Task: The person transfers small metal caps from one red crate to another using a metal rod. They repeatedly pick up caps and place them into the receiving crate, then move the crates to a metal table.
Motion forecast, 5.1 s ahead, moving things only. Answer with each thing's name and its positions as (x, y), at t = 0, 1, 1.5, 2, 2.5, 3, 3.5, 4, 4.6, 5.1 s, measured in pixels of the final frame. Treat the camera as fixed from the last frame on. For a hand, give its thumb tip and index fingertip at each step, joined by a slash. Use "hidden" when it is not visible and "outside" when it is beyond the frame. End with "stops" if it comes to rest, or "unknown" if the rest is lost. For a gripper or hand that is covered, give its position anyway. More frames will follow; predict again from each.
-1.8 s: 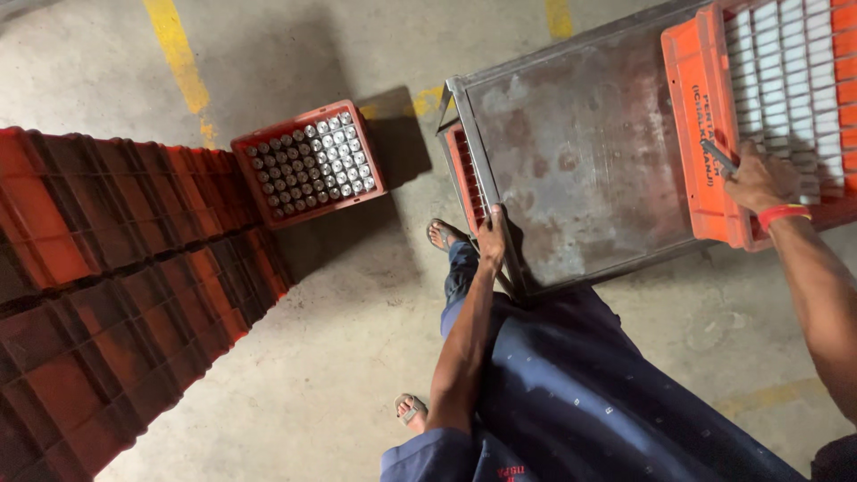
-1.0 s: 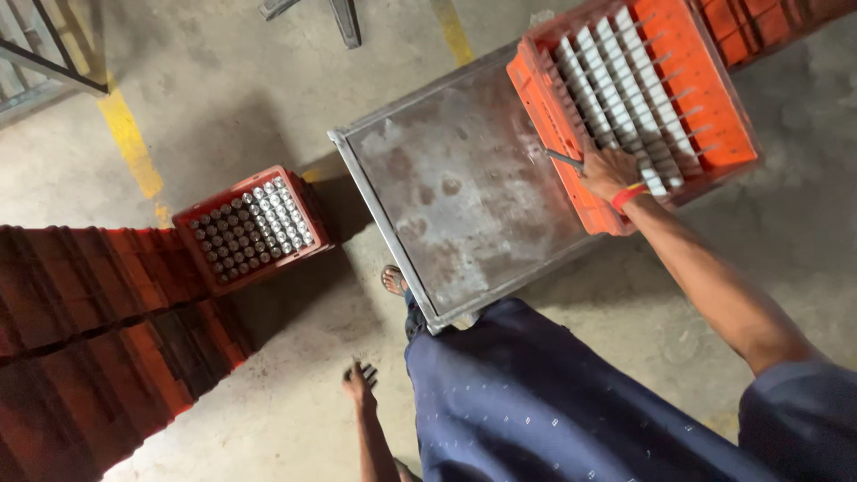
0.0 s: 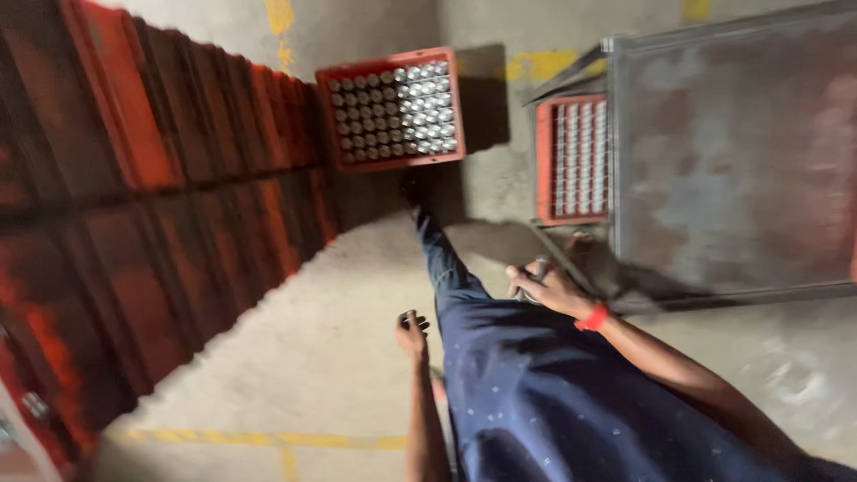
red crate full of metal caps: (392, 110) (395, 131) (423, 167) (419, 274) (559, 282) (702, 215) (723, 204) (706, 178) (679, 150) (714, 155)
metal tool with rod handle: (532, 274) (474, 141) (477, 219) (537, 246) (620, 283) (737, 336) (739, 335) (805, 347) outside outside
small metal cap: hidden hidden hidden (521, 267) (706, 289) (816, 297) (840, 296) (852, 283) stops
small metal cap: hidden hidden hidden (497, 256) (691, 273) (824, 270) (850, 272) outside stops
small metal cap: hidden hidden hidden (477, 244) (669, 257) (827, 244) (855, 244) outside stops
small metal cap: hidden hidden hidden (456, 230) (650, 240) (827, 217) (856, 216) outside stops
left hand: (408, 297)/(413, 299) (363, 240)/(365, 244) (391, 110)/(380, 106) (339, 220)/(337, 225) (493, 194)/(455, 192) (742, 79)/(692, 59) (817, 49)/(776, 19) (510, 244)/(497, 239) (624, 227)/(585, 229) (629, 225)/(598, 231)
right hand: (504, 270)/(511, 293) (456, 149)/(470, 142) (454, 205)/(467, 206) (492, 322)/(507, 319) (640, 345)/(643, 346) (704, 314)/(697, 319) (720, 308)/(710, 310) (834, 321)/(793, 326) outside outside

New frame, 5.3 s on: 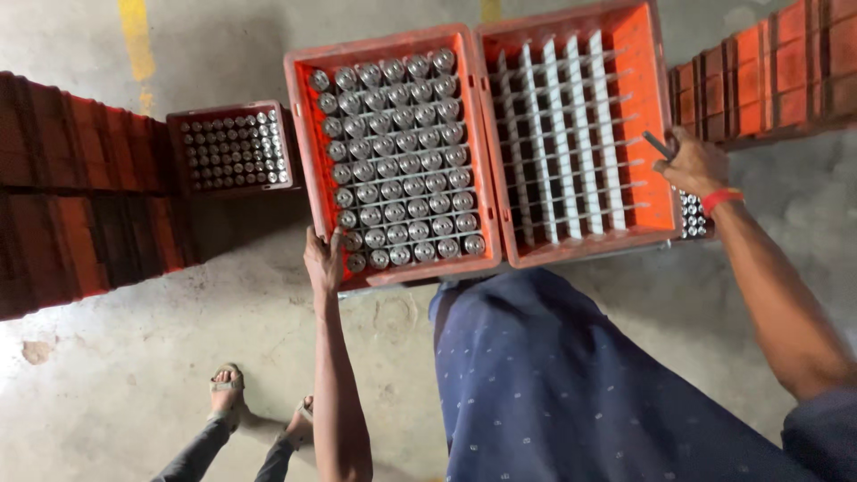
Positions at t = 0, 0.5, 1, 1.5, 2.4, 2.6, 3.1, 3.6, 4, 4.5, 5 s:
metal tool with rod handle: (662, 147) (661, 148) (663, 152) (712, 177) (582, 225) (583, 209) (591, 194) (603, 220) (565, 234) (558, 215) (572, 210)
small metal cap: (473, 245) (473, 245) (473, 245) (473, 245) (505, 242) (540, 251) (515, 244) (517, 234) stops
small metal cap: (466, 222) (466, 222) (466, 222) (466, 222) (466, 222) (466, 222) (466, 222) (466, 222) (447, 240) (525, 251) (546, 244)
left hand: (339, 219)/(325, 227) (343, 227)/(329, 239) (341, 225)/(324, 226) (467, 266)/(469, 235) (522, 246)/(507, 238) (550, 260)/(538, 244) (518, 258)/(496, 236) (450, 243)/(440, 230) (455, 247)/(435, 233) (529, 258)/(518, 243) (555, 258)/(533, 244)
right hand: (646, 163)/(666, 129) (646, 163)/(669, 123) (646, 163)/(666, 129) (755, 130)/(723, 150) (559, 215)/(555, 208) (557, 202)/(554, 194) (571, 182)/(569, 175) (600, 197)/(587, 207) (548, 221)/(539, 231) (537, 205)/(535, 199) (557, 196)/(553, 191)

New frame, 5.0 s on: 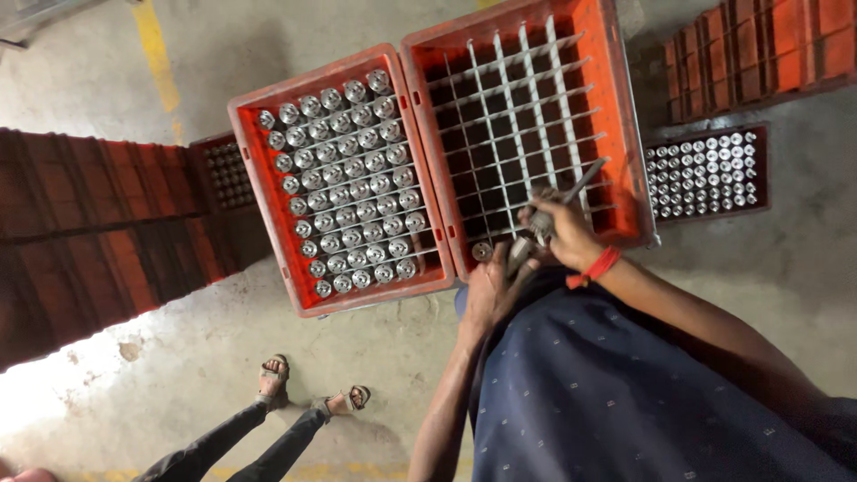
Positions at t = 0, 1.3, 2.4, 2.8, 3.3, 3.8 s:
metal tool with rod handle: (554, 212) (517, 211) (589, 212) (566, 225) (569, 226) (508, 226)
small metal cap: (518, 254) hidden (506, 239) (506, 239) (506, 239) hidden
small metal cap: (414, 222) (468, 237) (530, 232) (530, 232) (530, 232) hidden
small metal cap: (408, 199) (408, 199) (408, 199) (408, 199) (414, 190) (444, 239)
left hand: (532, 267)/(511, 251) (486, 231)/(471, 231) (418, 223)/(402, 207) (384, 203)/(376, 204) (430, 195)/(406, 180) (458, 234)/(441, 223)
right hand: (536, 197)/(533, 192) (496, 202)/(490, 193) (567, 197)/(565, 193) (543, 214)/(540, 208) (547, 218)/(544, 212) (487, 215)/(483, 206)

